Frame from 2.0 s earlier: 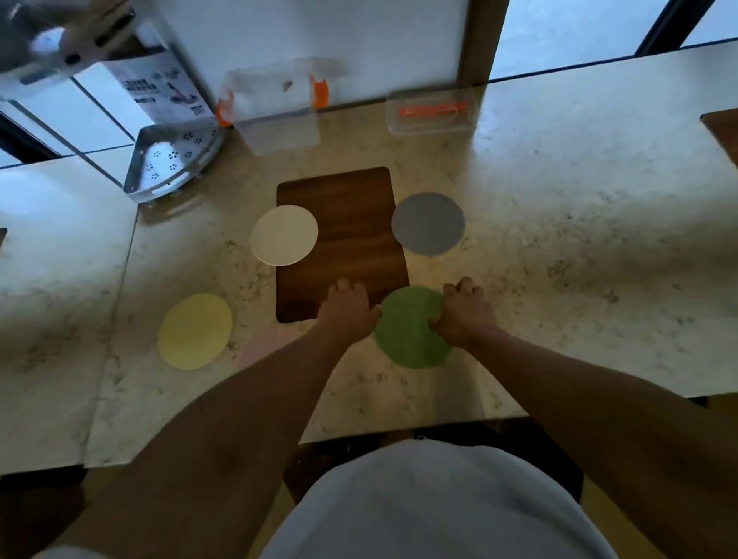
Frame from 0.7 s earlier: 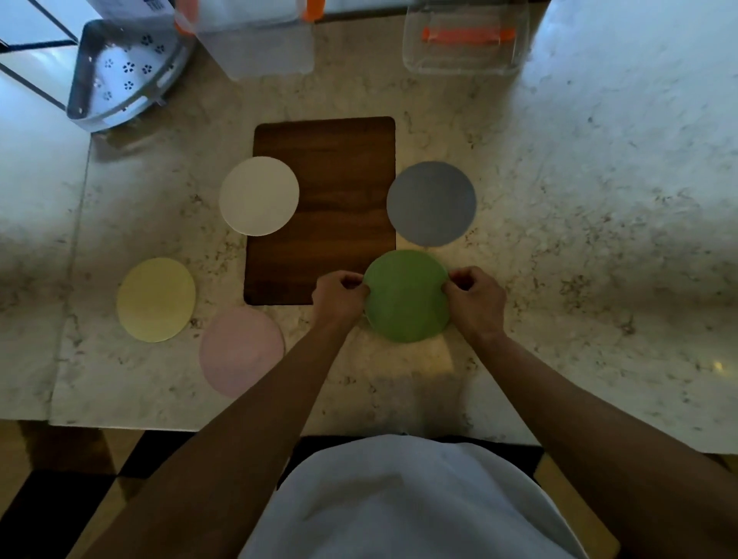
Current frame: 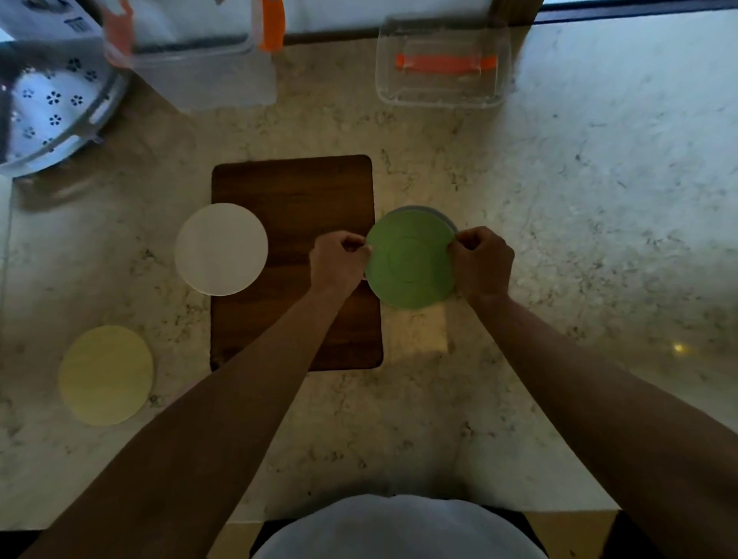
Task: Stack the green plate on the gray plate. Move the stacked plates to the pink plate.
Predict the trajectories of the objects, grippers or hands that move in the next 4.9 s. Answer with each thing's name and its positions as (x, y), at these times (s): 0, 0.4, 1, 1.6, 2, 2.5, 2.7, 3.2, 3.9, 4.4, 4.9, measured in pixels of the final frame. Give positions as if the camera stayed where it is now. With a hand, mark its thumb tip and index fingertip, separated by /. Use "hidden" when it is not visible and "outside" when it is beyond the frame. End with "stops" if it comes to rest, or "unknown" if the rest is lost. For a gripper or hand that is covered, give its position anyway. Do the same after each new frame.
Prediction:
green round plate: (412, 259) (414, 256) (415, 254) (416, 253) (402, 275) (281, 291) (226, 279) (206, 254) (210, 251) (209, 251) (197, 255)
left hand: (367, 248)/(364, 243) (372, 246)/(369, 243) (372, 242)/(367, 237) (369, 249)/(373, 247) (359, 273)/(353, 265) (235, 289)/(234, 283) (178, 281)/(183, 273) (165, 254)/(166, 246) (161, 255)/(173, 254) (172, 251)/(173, 257) (165, 252)/(161, 250)
right hand: (454, 241)/(454, 237) (459, 241)/(460, 236) (458, 239)/(461, 232) (458, 240)/(463, 236) (438, 256)/(442, 246) (319, 264)/(316, 263) (266, 254)/(265, 257) (248, 236)/(238, 237) (259, 236)/(250, 249) (258, 231)/(247, 246) (244, 236)/(231, 253)

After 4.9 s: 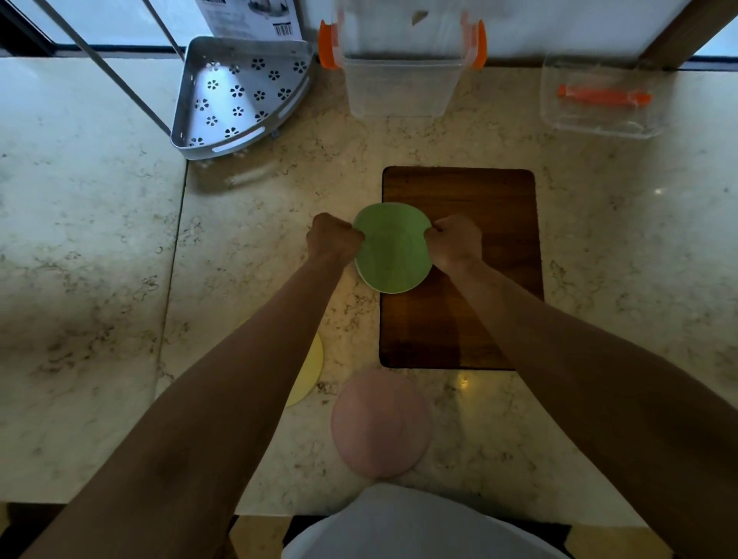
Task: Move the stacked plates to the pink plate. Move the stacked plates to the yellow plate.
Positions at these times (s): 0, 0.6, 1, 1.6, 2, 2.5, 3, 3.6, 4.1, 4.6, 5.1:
green round plate: (393, 247) (388, 358) (379, 434) (383, 432) (384, 430) (382, 435) (323, 415) (264, 368) (269, 363) stops
left hand: (356, 242)/(356, 239) (338, 353)/(345, 346) (326, 434)/(331, 425) (330, 442)/(336, 439) (337, 435)/(330, 434) (340, 436)/(332, 430) (272, 430)/(272, 417) (213, 377)/(217, 365) (220, 372)/(222, 363) (216, 375)/(225, 374) (226, 358)/(225, 370)
right hand: (434, 233)/(434, 247) (432, 337)/(436, 357) (423, 407)/(428, 430) (426, 410)/(425, 413) (428, 407)/(435, 415) (422, 411)/(427, 429) (364, 389)/(363, 397) (307, 347)/(304, 345) (316, 342)/(313, 336) (314, 335)/(317, 335) (306, 335)/(311, 345)

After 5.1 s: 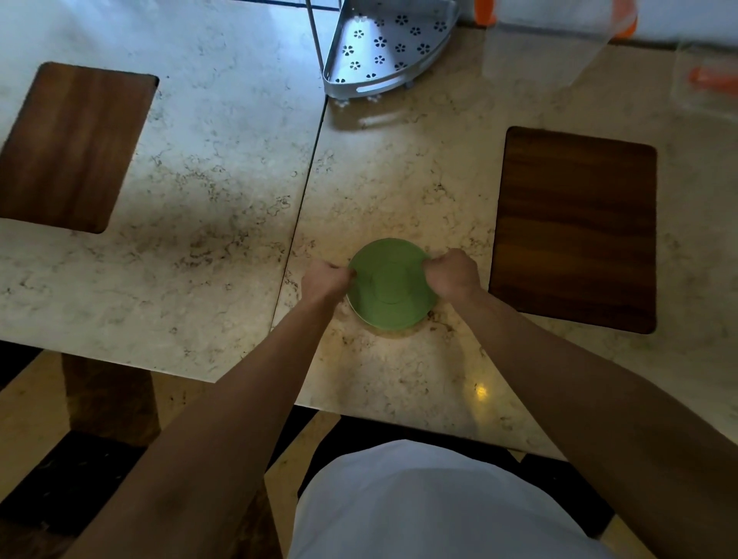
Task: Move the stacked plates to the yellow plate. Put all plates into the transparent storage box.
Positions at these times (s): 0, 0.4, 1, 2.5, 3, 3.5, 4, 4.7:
green round plate: (392, 285) (393, 283) (487, 267) outside outside outside stops
left hand: (353, 272)/(350, 283) (358, 264)/(356, 270) (463, 244)/(464, 250) outside outside outside outside outside
right hand: (427, 263)/(428, 275) (430, 261)/(427, 272) (538, 251)/(537, 259) outside outside outside outside outside

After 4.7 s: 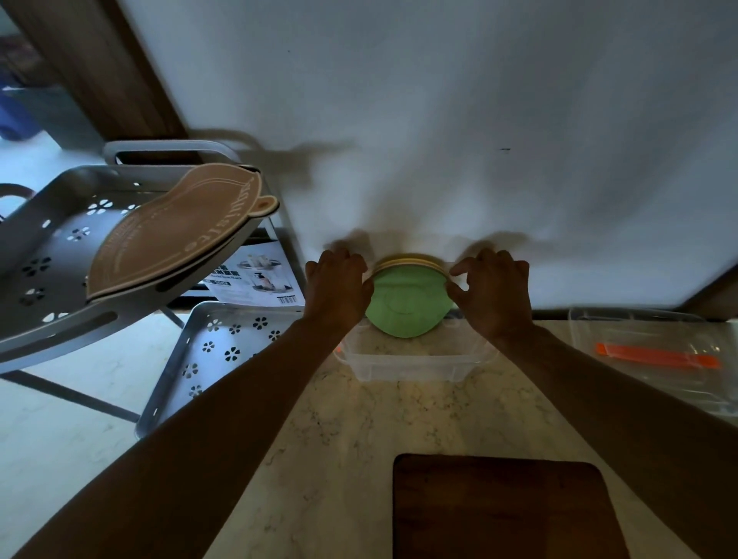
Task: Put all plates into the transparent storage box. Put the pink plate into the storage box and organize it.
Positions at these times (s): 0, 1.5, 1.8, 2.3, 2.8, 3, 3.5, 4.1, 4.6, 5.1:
green round plate: (408, 301) (400, 336) (400, 336) (400, 336) (400, 336) (400, 336) hidden hidden hidden hidden
pink lettered plate with hanging tab: (176, 228) (185, 213) (182, 197) (97, 204) (309, 317) (381, 335) (428, 313) (402, 304) (411, 305) (411, 303)
left hand: (369, 278)/(361, 269) (123, 284)/(134, 225) (119, 243)/(126, 238) outside unknown
right hand: (447, 281)/(454, 274) (195, 236)/(198, 261) (147, 203)/(134, 206) unknown

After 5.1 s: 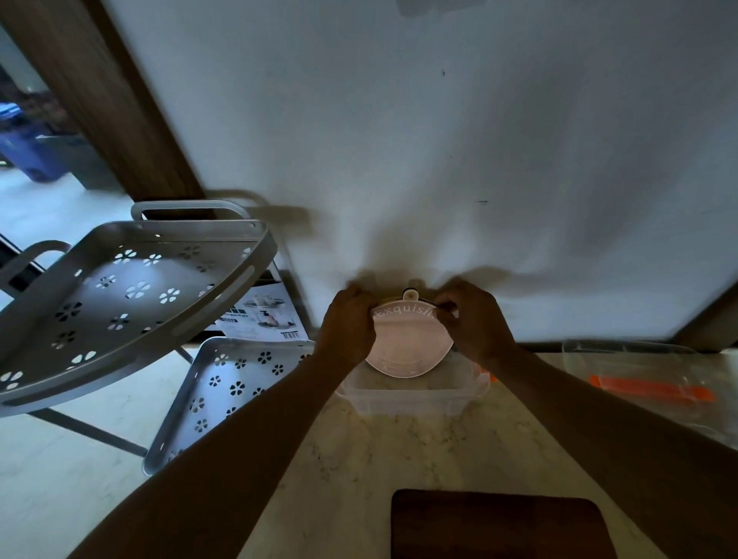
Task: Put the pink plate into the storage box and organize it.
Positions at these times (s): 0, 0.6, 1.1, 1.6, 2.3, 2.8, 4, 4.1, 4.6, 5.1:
left hand: (365, 314)/(374, 307) (368, 314)/(369, 311) (367, 313)/(365, 315) (380, 324)/(372, 305) (379, 324)/(368, 295) (370, 319)/(371, 307) (382, 328)/(376, 318) (379, 326)/(376, 317) (377, 322)/(366, 318) (379, 329)/(371, 320)
right hand: (435, 311)/(433, 308) (440, 315)/(437, 310) (441, 310)/(434, 306) (434, 320)/(436, 303) (423, 324)/(432, 297) (431, 323)/(432, 304) (429, 324)/(429, 311) (423, 337)/(426, 313) (428, 328)/(428, 315) (430, 331)/(428, 318)

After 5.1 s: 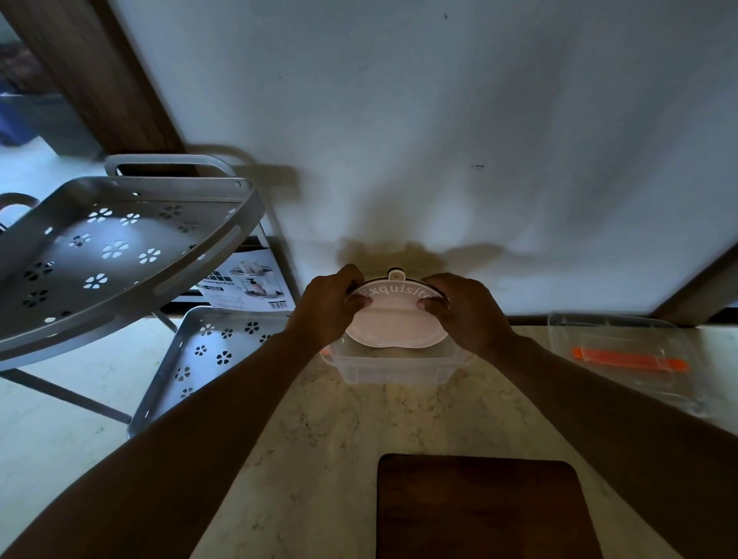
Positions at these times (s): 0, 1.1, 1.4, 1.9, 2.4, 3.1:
left hand: (369, 298)/(360, 289) (359, 300)/(360, 276) (357, 301)/(361, 286) (361, 303)/(361, 289) (362, 287)/(364, 275) (366, 282)/(362, 267)
right hand: (420, 301)/(418, 287) (420, 298)/(427, 288) (419, 297)/(423, 287) (422, 301)/(427, 291) (424, 287)/(431, 277) (422, 284)/(429, 264)

